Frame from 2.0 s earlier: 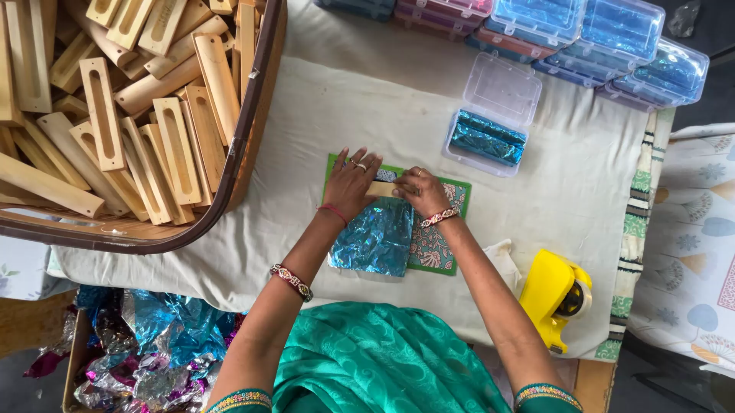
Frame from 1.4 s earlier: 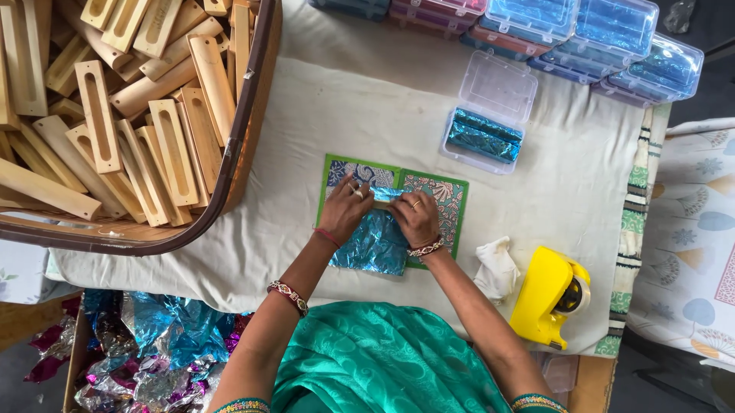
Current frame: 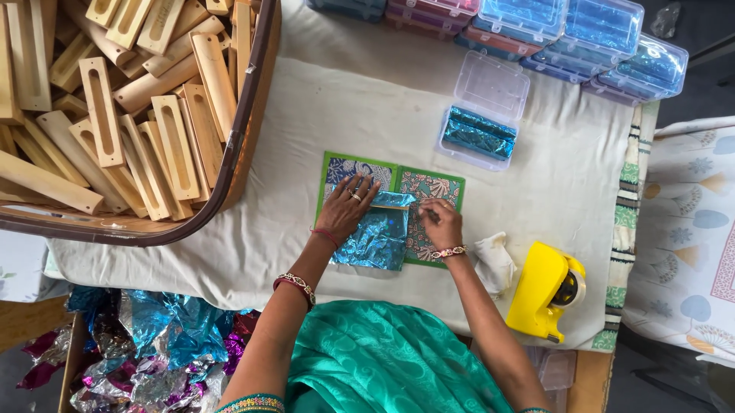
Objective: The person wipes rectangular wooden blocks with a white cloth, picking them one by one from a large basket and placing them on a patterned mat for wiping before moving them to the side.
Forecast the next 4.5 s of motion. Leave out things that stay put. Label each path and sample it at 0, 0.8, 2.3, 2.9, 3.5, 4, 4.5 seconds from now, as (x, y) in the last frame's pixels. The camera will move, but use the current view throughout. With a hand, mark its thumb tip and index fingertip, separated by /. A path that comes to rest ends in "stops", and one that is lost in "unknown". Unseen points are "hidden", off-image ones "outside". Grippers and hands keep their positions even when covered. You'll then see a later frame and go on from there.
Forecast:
left hand: (360, 205)/(377, 181) (357, 206)/(377, 183) (360, 219)/(360, 205) (323, 211)/(323, 190) (363, 214)/(359, 195) stops
right hand: (421, 209)/(421, 206) (406, 204)/(410, 185) (398, 233)/(405, 206) (406, 226)/(408, 206) (411, 223)/(409, 203) (402, 227)/(411, 201) (406, 220)/(408, 202)

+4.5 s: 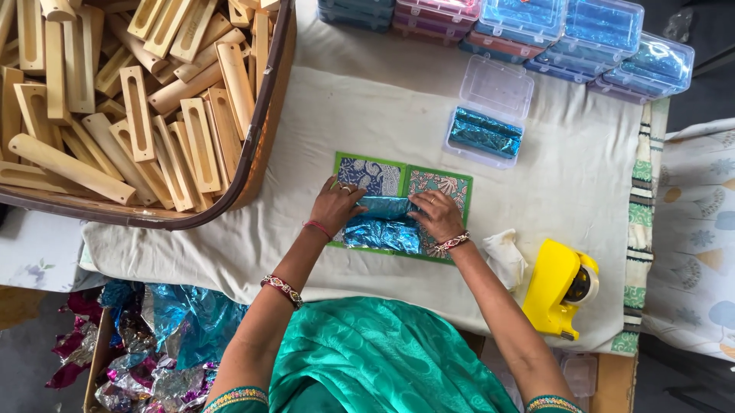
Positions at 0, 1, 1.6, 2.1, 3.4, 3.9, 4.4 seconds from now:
left hand: (366, 210)/(363, 192) (381, 217)/(384, 189) (368, 202)/(375, 192) (353, 208)/(344, 175) (351, 183)/(344, 195) (345, 187)/(345, 194) (371, 206)/(373, 176)

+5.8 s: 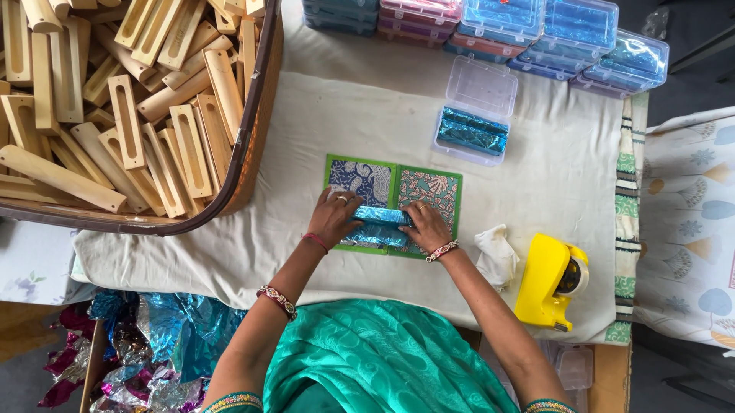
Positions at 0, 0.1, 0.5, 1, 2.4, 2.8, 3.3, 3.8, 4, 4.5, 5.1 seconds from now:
blue foil wrapper: (378, 225) (377, 225) (380, 222) (381, 222) (381, 208) (378, 210) (379, 210) (375, 215) (375, 222) (388, 227) (504, 160)
left hand: (360, 224)/(360, 198) (358, 224)/(356, 204) (359, 221)/(355, 205) (357, 221)/(353, 207) (357, 216)/(358, 199) (353, 217)/(358, 198) (354, 217)/(359, 199) (355, 227)/(354, 199) (353, 230)/(349, 215) (372, 235)/(366, 221) (393, 194)/(394, 189)
right hand: (401, 229)/(403, 209) (399, 232)/(402, 210) (411, 224)/(417, 213) (415, 211)/(415, 216) (396, 222)/(397, 199) (401, 223)/(399, 200) (397, 215)/(400, 199) (395, 228)/(399, 212) (396, 235)/(397, 213) (413, 243)/(413, 220) (523, 181)/(530, 159)

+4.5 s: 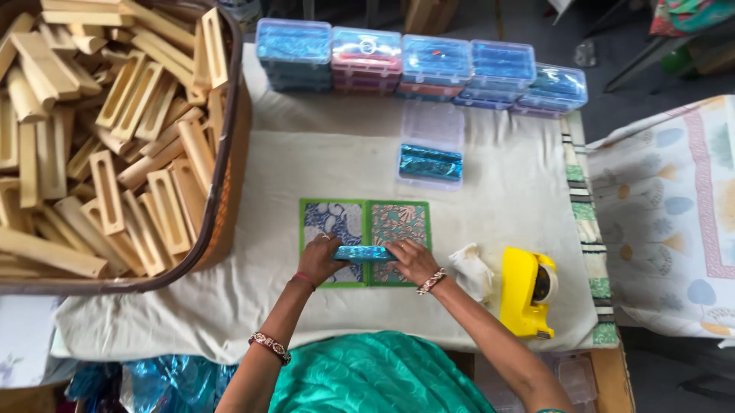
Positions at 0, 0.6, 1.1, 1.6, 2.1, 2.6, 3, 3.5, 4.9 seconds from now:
blue foil wrapper: (363, 254) (460, 177) (434, 169) (431, 166) (433, 169) (428, 168) stops
left hand: (349, 264)/(341, 251) (364, 222)/(366, 218) (388, 187)/(383, 171) (412, 183)/(414, 149) (415, 178)/(409, 164) (408, 177)/(402, 150) (408, 174)/(405, 160) (404, 171)/(401, 158) (404, 167)/(402, 162)
right hand: (390, 266)/(386, 244) (480, 193)/(483, 172) (460, 178)/(456, 159) (456, 180)/(452, 160) (459, 182)/(455, 162) (451, 182)/(446, 164) (446, 181)/(443, 162) (439, 180)/(440, 163) (446, 182)/(445, 172)

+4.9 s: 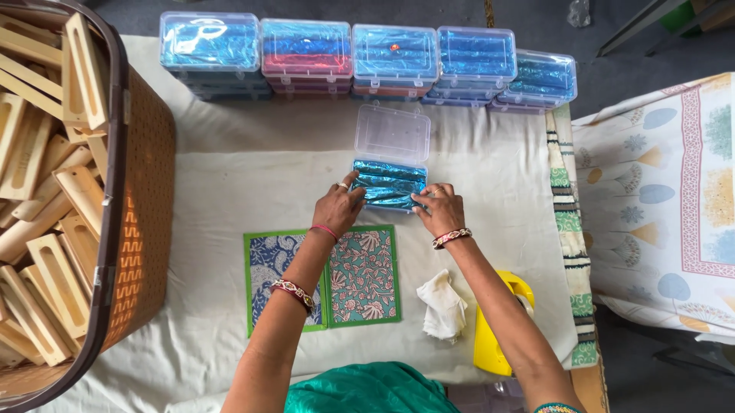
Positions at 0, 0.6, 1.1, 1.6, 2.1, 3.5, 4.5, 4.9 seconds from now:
clear plastic box with hinged lid: (389, 181) (391, 183) (392, 187) (392, 186) (394, 190) (391, 192) (393, 191) (395, 201)
left hand: (364, 201)/(362, 194) (367, 202)/(363, 192) (365, 196)/(357, 184) (381, 221)/(375, 195) (371, 217)/(371, 197) (355, 202)/(351, 193) (357, 202)/(350, 195) (364, 215)/(350, 210)
right hand: (415, 212)/(413, 199) (389, 204)/(396, 199) (398, 205)/(400, 202) (428, 166)/(440, 158) (442, 174)/(435, 162) (421, 210)/(423, 208) (419, 209)/(421, 208) (424, 209)/(420, 214)

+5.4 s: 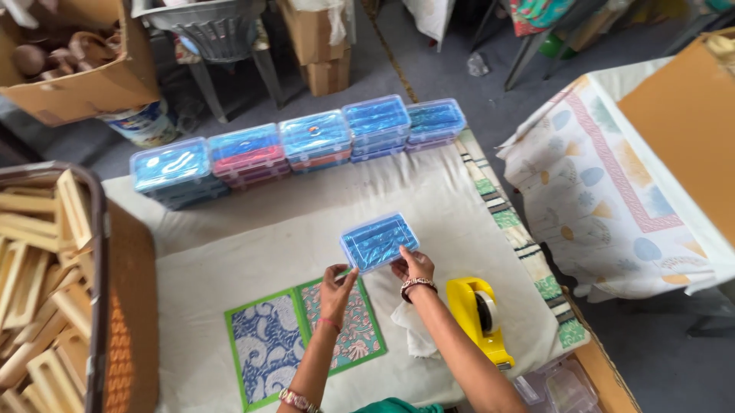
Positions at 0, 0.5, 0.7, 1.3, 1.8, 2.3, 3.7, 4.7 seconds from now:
blue foil wrapper: (382, 251) (448, 158) (452, 136) (441, 114) (438, 111) (437, 113) hidden hidden
clear plastic box with hinged lid: (379, 242) (443, 141) (444, 118) (429, 94) (428, 91) (427, 96) (338, 191) (338, 191)
white cloth: (413, 329) (413, 329) (413, 329) (413, 329) (413, 329) (413, 329) (402, 310) (394, 301)
left hand: (355, 270)/(345, 267) (339, 322)/(323, 304) (338, 324)/(322, 307) (339, 333)/(323, 313) (340, 332)/(322, 312) (339, 324)/(322, 306) outside outside
right hand: (402, 247)/(404, 251) (469, 156)/(466, 165) (469, 133)/(469, 143) (456, 111)/(457, 121) (454, 109)/(453, 120) (458, 117)/(463, 128) (403, 323)/(407, 307) (392, 310)/(407, 309)

